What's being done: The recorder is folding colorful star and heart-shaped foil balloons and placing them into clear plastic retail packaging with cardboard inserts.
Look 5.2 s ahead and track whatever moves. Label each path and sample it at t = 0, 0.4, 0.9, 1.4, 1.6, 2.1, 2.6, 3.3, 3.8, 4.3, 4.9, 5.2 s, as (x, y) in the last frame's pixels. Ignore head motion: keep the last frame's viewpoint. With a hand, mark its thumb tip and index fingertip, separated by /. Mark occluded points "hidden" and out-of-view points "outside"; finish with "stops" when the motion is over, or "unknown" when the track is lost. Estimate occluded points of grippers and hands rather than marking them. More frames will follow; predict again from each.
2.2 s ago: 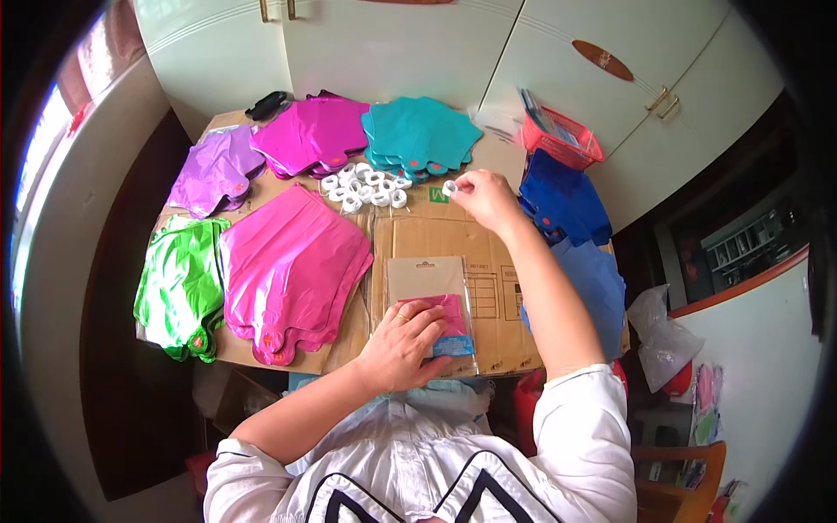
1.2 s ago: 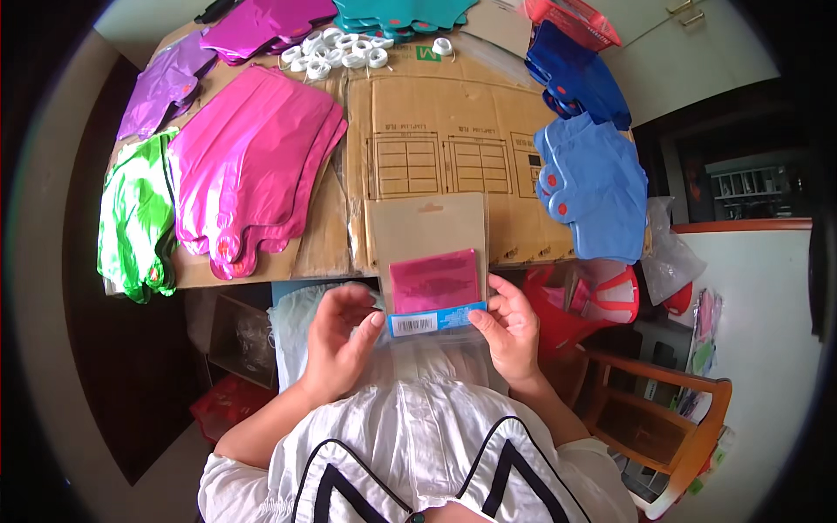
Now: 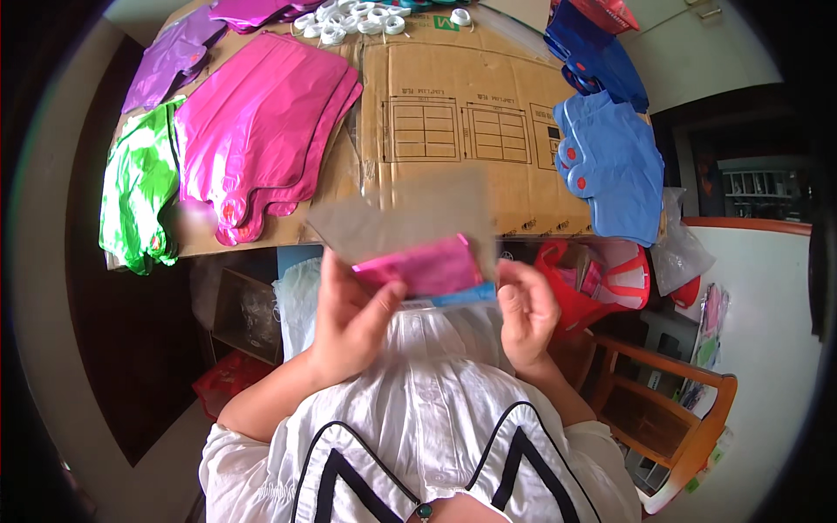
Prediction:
cardboard insert with folded pink balloon: (413, 251) (410, 212) (416, 203) (436, 201) (436, 208) (441, 210) (424, 218) (427, 224) (439, 228) (445, 220) stops
clear plastic packaging bag: (413, 255) (410, 219) (416, 203) (427, 179) (422, 165) (413, 109) (439, 111) stops
left hand: (399, 289)/(369, 222) (401, 249)/(371, 202) (398, 190)/(409, 178) (378, 113)/(400, 110) (375, 98)/(394, 99) (374, 54)/(340, 24) (437, 284)/(435, 263) (414, 277)/(418, 263) (425, 285)/(428, 271) (428, 261)/(437, 268) stops
right hand: (501, 286)/(504, 264) (466, 289)/(455, 285) (460, 260)/(459, 265) (470, 257)/(467, 259) (468, 263)/(465, 265) (468, 265)/(460, 262) (453, 273)/(445, 276) (463, 244)/(460, 228) (472, 239)/(470, 218) (479, 160)/(485, 131) (462, 11)/(461, 11) (477, 12)/(474, 11)

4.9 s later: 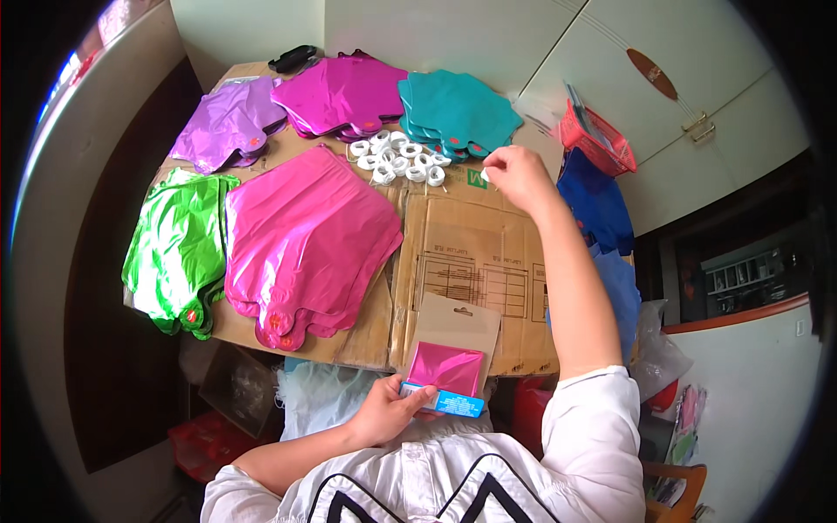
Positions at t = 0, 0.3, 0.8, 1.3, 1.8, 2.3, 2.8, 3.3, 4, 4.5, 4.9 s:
small white ribbon roll: (487, 174) (488, 174) (483, 180) (457, 326) hidden hidden hidden hidden hidden hidden hidden
right hand: (489, 167)/(488, 165) (499, 162)/(497, 160) (485, 176)/(486, 178) (466, 322)/(468, 319) (469, 360)/(458, 356) (454, 369)/(453, 358) (453, 366)/(482, 327) (483, 382)/(515, 369) (478, 374)/(484, 380) (469, 381)/(473, 391) (471, 383)/(478, 390)

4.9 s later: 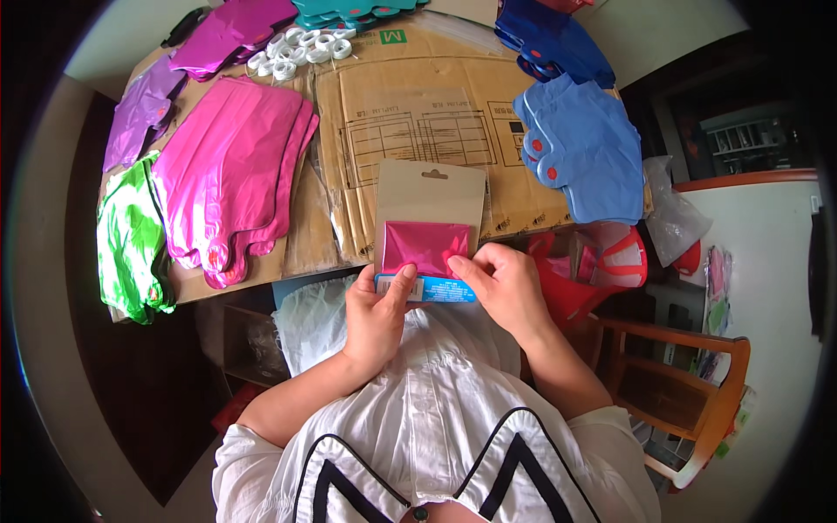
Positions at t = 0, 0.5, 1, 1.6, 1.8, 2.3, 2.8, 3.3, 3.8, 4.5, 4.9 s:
cardboard insert with folded pink balloon: (428, 234) (422, 229) (427, 229) (442, 241) (439, 242) (431, 260) (422, 264) (417, 269) (413, 267) (394, 259) (386, 256)
clear plastic packaging bag: (399, 132) (399, 132) (399, 132) (390, 149) (387, 145) (394, 175) (406, 219) (392, 222) (396, 230) (386, 236) (380, 236)
left hand: (408, 266)/(408, 265) (411, 260)/(410, 265) (427, 268)/(428, 282) (409, 214)/(409, 200) (414, 218)/(412, 200) (402, 241)/(405, 226) (396, 273)/(403, 254) (400, 260)/(403, 252) (385, 293)/(404, 258) (358, 306)/(372, 287) (375, 273)/(386, 266)
right hand: (456, 259)/(470, 267) (461, 268)/(450, 271) (451, 262)/(446, 265) (471, 263)/(466, 267) (466, 265)/(463, 271) (457, 287)/(453, 290) (444, 291)/(440, 293) (427, 296)/(422, 296) (431, 291)/(426, 294) (425, 279)/(428, 290) (430, 283)/(445, 269)

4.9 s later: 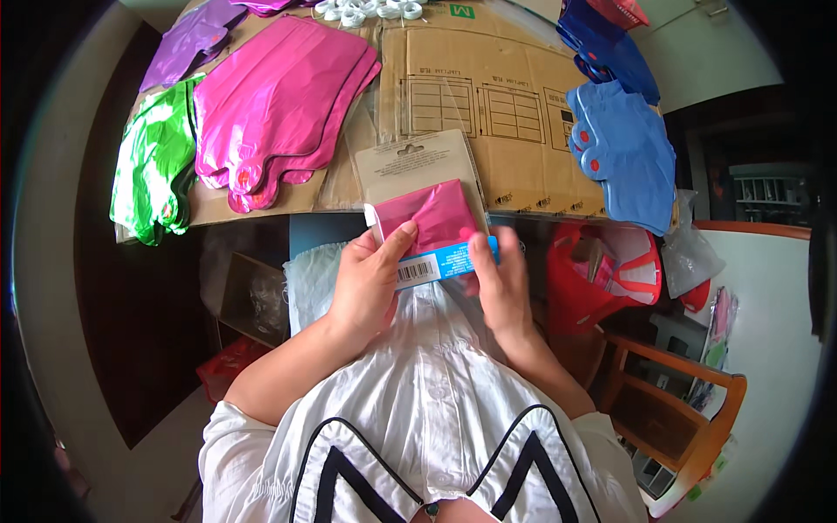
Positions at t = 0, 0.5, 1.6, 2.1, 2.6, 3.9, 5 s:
cardboard insert with folded pink balloon: (424, 209) (418, 198) (404, 178) (405, 182) (399, 174) (415, 184) (429, 171)
clear plastic packaging bag: (420, 190) (415, 185) (405, 174) (406, 177) (399, 170) (415, 179) (429, 174)
left hand: (411, 224)/(422, 220) (354, 213)/(413, 210) (421, 245)/(437, 235) (402, 248)/(410, 227) (383, 231)/(407, 223) (383, 237)/(401, 238) (412, 241)/(422, 246)
right hand: (465, 242)/(479, 236) (453, 256)/(446, 239) (435, 243)/(428, 222) (439, 246)/(434, 224) (445, 232)/(428, 206) (472, 230)/(465, 228) (477, 228)/(468, 232)

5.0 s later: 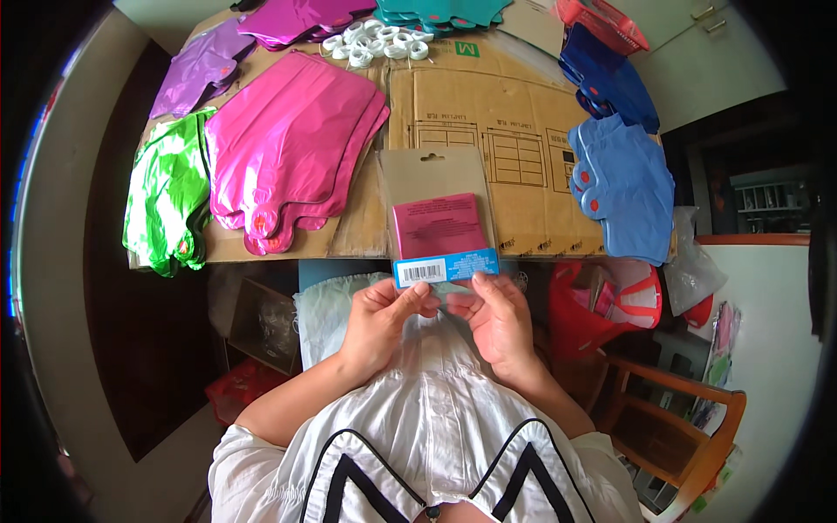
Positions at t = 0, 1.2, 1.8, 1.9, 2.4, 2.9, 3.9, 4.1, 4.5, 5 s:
cardboard insert with folded pink balloon: (437, 217) (442, 228) (446, 222) (448, 220) (445, 212) (445, 183) (444, 190) stops
clear plastic packaging bag: (437, 220) (442, 231) (446, 226) (448, 224) (445, 216) (445, 185) (446, 196) stops
thin clear plastic straw: hidden hidden hidden hidden hidden hidden (543, 108) (556, 260) (540, 276) (510, 204)
left hand: (420, 283)/(430, 287) (431, 196)/(434, 198) (436, 204)/(444, 181) (438, 209)/(447, 186) (456, 223)/(446, 154) (467, 240)/(482, 185) (452, 251)/(455, 245) (454, 252)/(455, 243) (453, 244)/(459, 237) (457, 250)/(461, 242)
right hand: (482, 270)/(473, 273) (456, 278)/(448, 278) (479, 267)/(463, 269) (479, 265)/(465, 268) (480, 262)/(467, 272) (479, 254)/(463, 265) (547, 118)/(550, 112) (559, 270)/(565, 263) (539, 288)/(545, 288) (510, 251)/(508, 235)

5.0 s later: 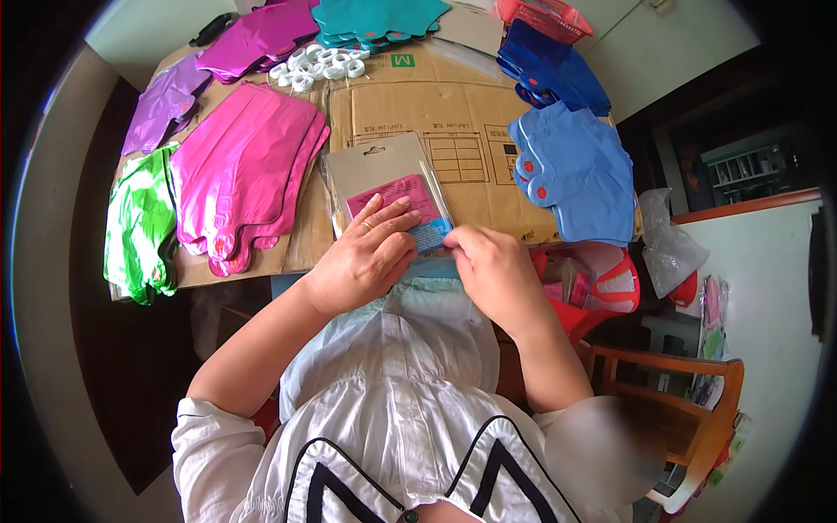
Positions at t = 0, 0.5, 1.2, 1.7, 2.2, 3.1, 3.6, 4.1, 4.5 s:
thin clear plastic straw: (437, 199) (430, 179) stops
left hand: (406, 254)/(407, 245) (406, 251)/(428, 229) (380, 268)/(368, 258) (410, 282)/(455, 224) (401, 274)/(392, 185) (402, 252)/(427, 227) stops
right hand: (458, 249)/(453, 233) (491, 252)/(495, 246) (459, 243)/(464, 238) (444, 229)/(472, 230) (477, 253)/(475, 227) (475, 255)/(476, 244) (477, 253)/(477, 248) (472, 251)/(476, 242) (477, 256)/(479, 252)

